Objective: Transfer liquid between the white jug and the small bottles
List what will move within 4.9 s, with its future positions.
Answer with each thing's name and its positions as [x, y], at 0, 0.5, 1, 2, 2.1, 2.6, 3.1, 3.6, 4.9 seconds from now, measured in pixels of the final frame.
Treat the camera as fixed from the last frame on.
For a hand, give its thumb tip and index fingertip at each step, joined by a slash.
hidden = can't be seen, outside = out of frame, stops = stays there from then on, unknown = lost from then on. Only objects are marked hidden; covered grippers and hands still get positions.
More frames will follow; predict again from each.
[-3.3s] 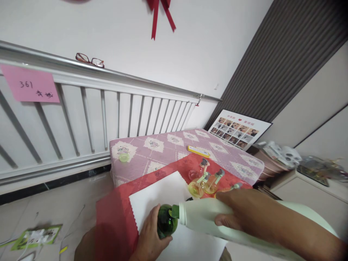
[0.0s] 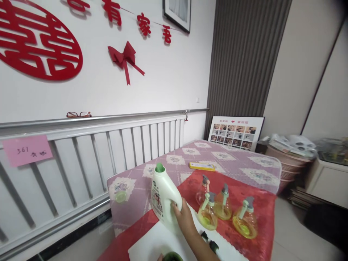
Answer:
black pump cap: [209, 241] [209, 241] [207, 240] [171, 230] [170, 239] [174, 259] [175, 259] [176, 255] [167, 254]
right hand: [173, 202]/[175, 200] [197, 222]/[196, 215] [212, 249]/[211, 240] [170, 240]/[167, 226] [169, 249]/[166, 235] outside/[167, 252] outside/[167, 243] outside/[165, 253] outside

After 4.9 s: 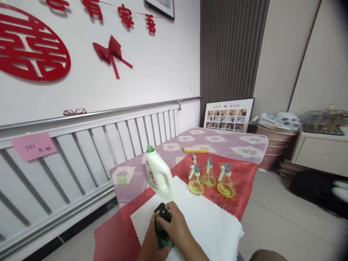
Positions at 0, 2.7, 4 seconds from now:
right hand: [161, 218]/[166, 214] [160, 230]/[163, 211] [162, 226]/[163, 210]

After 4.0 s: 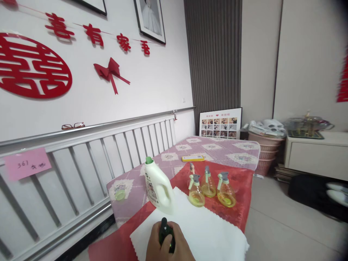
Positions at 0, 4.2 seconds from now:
dark green bottle: [167, 239] [213, 210]
black pump cap: [165, 226] [206, 194]
left hand: [167, 234]/[165, 225] [214, 223]/[201, 209]
right hand: [164, 245]/[164, 226] [217, 221]/[216, 199]

